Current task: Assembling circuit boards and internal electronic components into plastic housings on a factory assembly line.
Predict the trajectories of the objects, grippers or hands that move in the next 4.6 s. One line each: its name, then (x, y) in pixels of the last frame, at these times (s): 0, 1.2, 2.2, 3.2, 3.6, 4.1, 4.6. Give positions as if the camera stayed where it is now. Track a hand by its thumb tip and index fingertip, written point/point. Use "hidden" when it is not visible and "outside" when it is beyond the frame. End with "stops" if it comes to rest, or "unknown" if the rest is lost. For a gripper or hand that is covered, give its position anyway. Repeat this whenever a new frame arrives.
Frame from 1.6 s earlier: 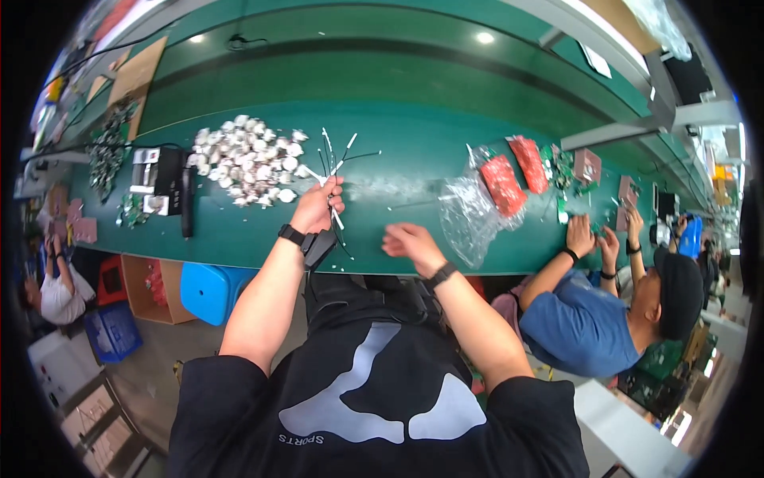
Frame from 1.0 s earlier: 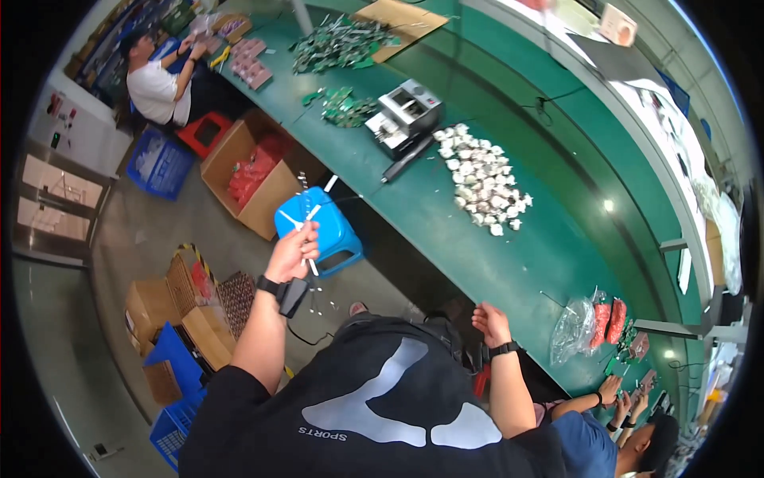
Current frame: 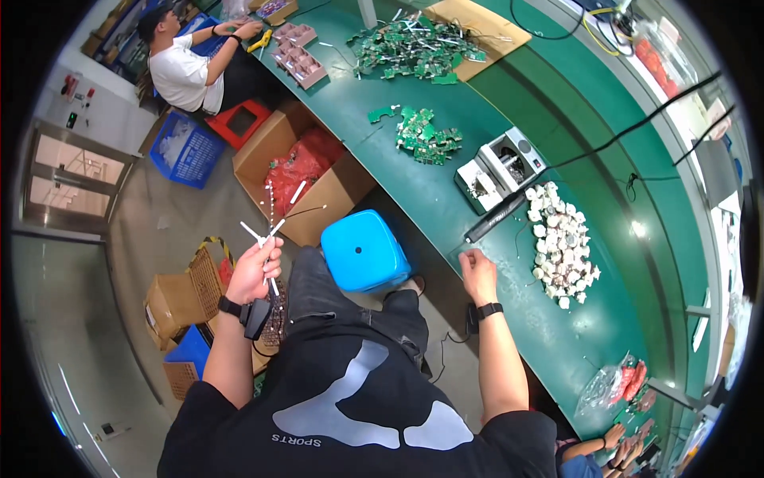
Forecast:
bunch of black antenna wires with white ends: (270, 239) (447, 163) stops
green circuit board: hidden hidden hidden (438, 112) (397, 172) (391, 172) (396, 183)
black antenna wire: hidden hidden hidden (421, 168) (432, 197) (400, 195) (401, 201)
left hand: (268, 237)/(278, 242) (433, 143)/(445, 137) (427, 155)/(433, 144) (434, 117)/(434, 108) (388, 180)/(402, 169) (393, 174)/(402, 166) (392, 191)/(401, 183)
right hand: (461, 257)/(465, 259) (415, 235)/(420, 235) (482, 134)/(487, 132) (425, 170)/(422, 171) (432, 194)/(430, 192) (405, 198)/(403, 198) (403, 202)/(404, 202)

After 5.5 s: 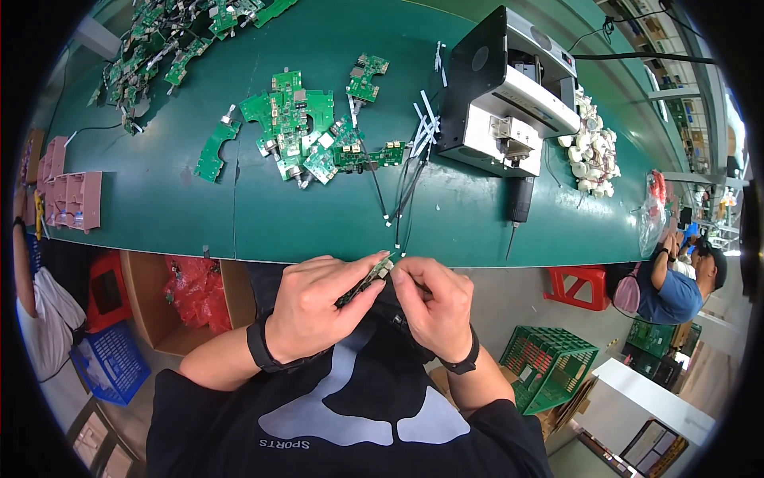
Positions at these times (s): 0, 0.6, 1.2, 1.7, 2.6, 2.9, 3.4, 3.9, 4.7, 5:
green circuit board: (368, 280) (336, 232) (183, 59) stops
green circuit board: (216, 148) (216, 148) (206, 149) (207, 203) (335, 237) (352, 232) (342, 246) (315, 258) (347, 250) (354, 263)
black antenna wire: hidden hidden hidden (356, 138) (399, 210) (426, 223) (410, 249) (387, 254) (374, 261) (382, 263)
left hand: (373, 286)/(382, 254) (339, 225)/(339, 205) (205, 155)/(189, 142) (209, 202)/(207, 199) (326, 247)/(323, 224) (345, 267)/(330, 240) (330, 255)/(323, 222) (317, 247)/(330, 232) (360, 265)/(363, 239) (364, 271)/(375, 247)
right hand: (397, 271)/(401, 269) (426, 258)/(435, 241) (410, 236)/(419, 223) (366, 167)/(376, 154) (394, 239)/(389, 218) (394, 237)/(391, 213) (402, 257)/(395, 235) (396, 260)/(386, 249) (376, 272)/(374, 261) (389, 266)/(387, 264)

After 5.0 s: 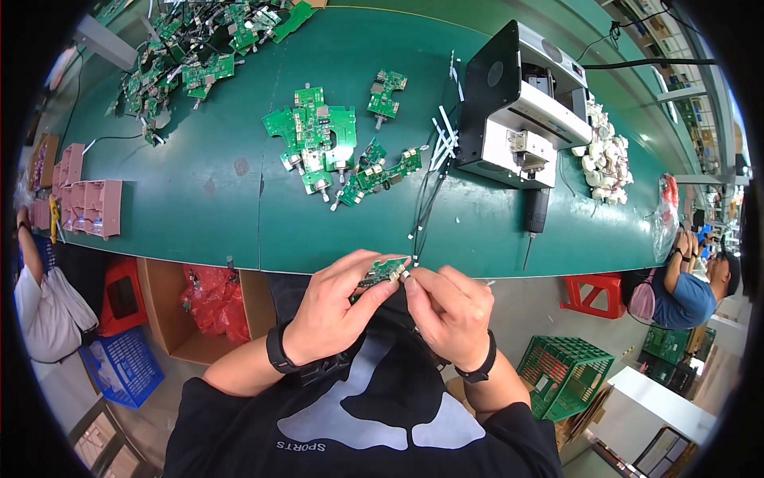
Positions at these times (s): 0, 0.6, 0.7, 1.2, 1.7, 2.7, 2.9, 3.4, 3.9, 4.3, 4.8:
green circuit board: (380, 275) (390, 282) (390, 282) (260, 90) (210, 79) stops
green circuit board: hidden (311, 120) (311, 120) (311, 120) (311, 120) (308, 125) (294, 104) (373, 267) (387, 274) (396, 275) (357, 227)
black antenna wire: hidden hidden hidden hidden hidden (458, 223) (465, 250) (419, 265) (413, 271) (407, 271) hidden
left hand: (389, 282)/(400, 259) (387, 292)/(401, 264) (387, 291)/(401, 264) (274, 113)/(274, 112) (311, 152)/(286, 114) (293, 127)/(285, 101) (277, 118)/(260, 86) (383, 248)/(387, 234) (401, 273)/(409, 251) (389, 281)/(408, 259) (354, 240)/(368, 217)
right hand: (413, 278)/(411, 276) (409, 281)/(407, 276) (407, 281)/(406, 275) (465, 294)/(499, 278) (437, 255)/(449, 244) (454, 254)/(451, 245) (467, 280)/(462, 279) (429, 270)/(426, 265) (414, 279)/(415, 276) (412, 282)/(412, 276) (429, 285)/(429, 270)

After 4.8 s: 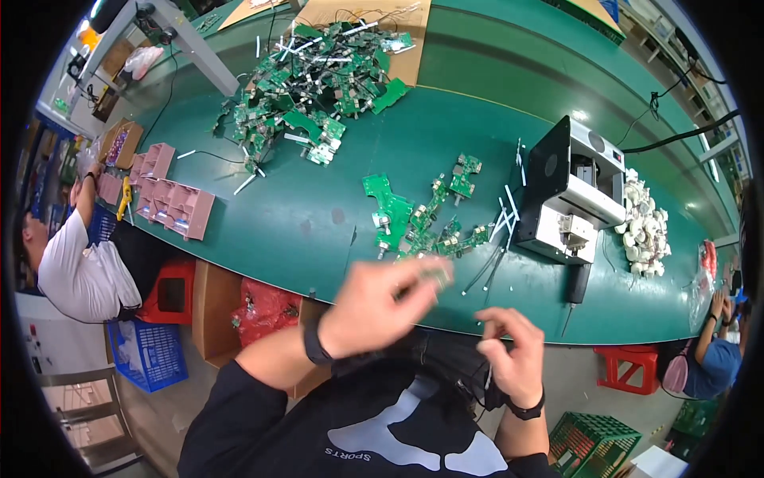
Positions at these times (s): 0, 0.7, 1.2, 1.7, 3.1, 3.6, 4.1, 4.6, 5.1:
green circuit board: (432, 277) (324, 130) (324, 130) (324, 130) (324, 130) (324, 130) (324, 130) hidden hidden
green circuit board: (418, 233) (418, 233) (409, 222) (428, 232) (464, 313) (459, 321) (456, 320) (328, 133) (328, 133)
black antenna wire: hidden (492, 263) (501, 269) (508, 330) (472, 320) (467, 324) (464, 324) hidden hidden
left hand: (429, 286)/(442, 270) (403, 261)/(388, 233) (388, 264)/(386, 239) (393, 266)/(390, 237) (451, 323)/(464, 302) (447, 331)/(462, 309) (435, 321)/(447, 297) (358, 193)/(338, 162) (374, 232)/(363, 217)
right hand: (480, 333)/(482, 321) (483, 312)/(493, 308) (502, 307)/(504, 297) (515, 346)/(506, 344) (474, 326)/(474, 322) (474, 329)/(472, 328) (465, 331)/(463, 325) (499, 312)/(511, 296) (465, 285)/(466, 269)

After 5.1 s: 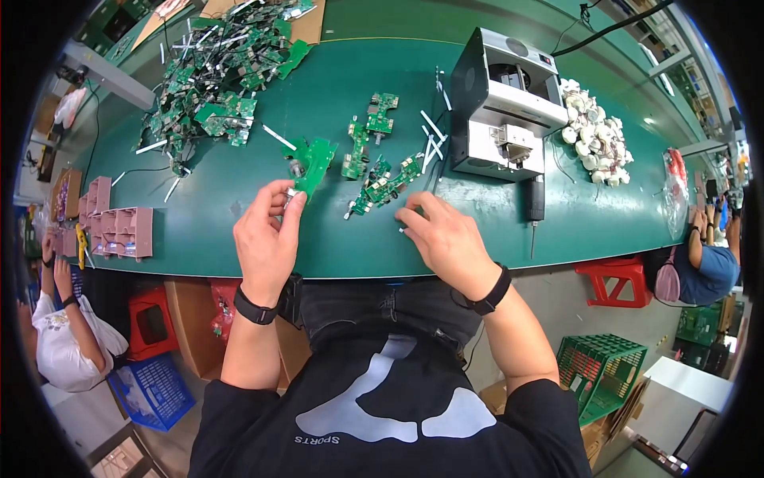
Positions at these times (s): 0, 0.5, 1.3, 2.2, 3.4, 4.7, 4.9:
green circuit board: (310, 167) (343, 191) (391, 243) (386, 242) (351, 176) (227, 118) (227, 118)
green circuit board: hidden (299, 154) (299, 154) (299, 154) (299, 154) (338, 193) (385, 222)
black antenna wire: (420, 197) (431, 187) (413, 224) (400, 237) (404, 212) hidden hidden
black antenna wire: hidden hidden hidden (451, 187) (451, 187) (448, 209) (424, 225)
left hand: (302, 199)/(288, 188) (311, 214)/(310, 194) (368, 253)/(397, 241) (390, 259)/(393, 227) (342, 201)/(347, 170) (316, 224)/(332, 191) (363, 256)/(379, 216)
right hand: (412, 229)/(407, 213) (432, 193)/(432, 186) (421, 229)/(418, 215) (411, 245)/(413, 242) (439, 228)/(444, 213) (460, 248)/(456, 230) (448, 245)/(441, 231)

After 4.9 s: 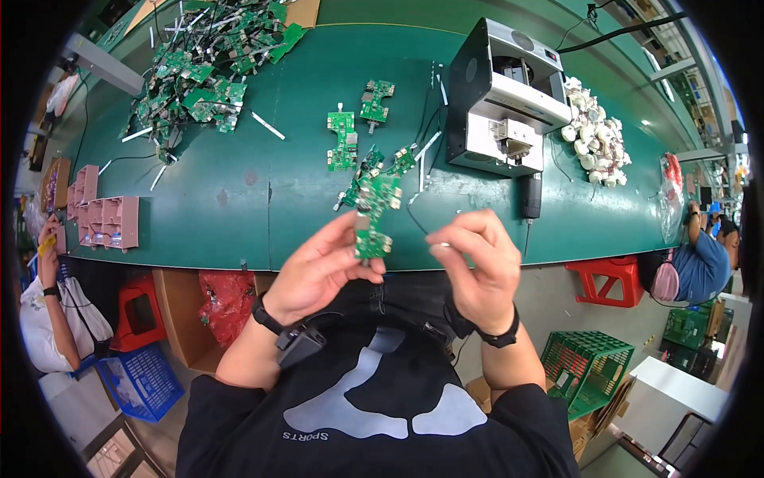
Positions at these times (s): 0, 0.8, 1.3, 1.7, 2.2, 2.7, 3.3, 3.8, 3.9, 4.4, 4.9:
green circuit board: (376, 215) (391, 245) (394, 246) (398, 254) (392, 254) (391, 260) (392, 255) (308, 181) (291, 166) (220, 102) (220, 102)
green circuit board: (343, 141) (343, 141) (343, 141) (343, 141) (343, 141) (343, 141) (343, 141) (343, 141) (343, 141) (331, 148) (393, 224)
black antenna wire: (418, 221) (410, 241) (409, 241) (409, 246) (401, 246) (401, 252) (401, 248) hidden hidden hidden hidden
left hand: (353, 250)/(370, 208) (389, 269)/(396, 235) (390, 270)/(398, 229) (390, 278)/(406, 232) (385, 278)/(398, 230) (382, 281)/(399, 238) (379, 278)/(401, 236) (254, 89)/(232, 77) (269, 105)/(237, 84) (331, 184)/(317, 176) (374, 245)/(373, 236)
right hand: (441, 242)/(435, 228) (420, 244)/(419, 242) (418, 248)/(417, 246) (418, 253)/(417, 252) (410, 250)/(409, 252) (407, 255)/(408, 256) (412, 258)/(410, 256) (501, 236)/(511, 223) (480, 231)/(489, 217) (420, 172)/(421, 153) (438, 179)/(441, 160)

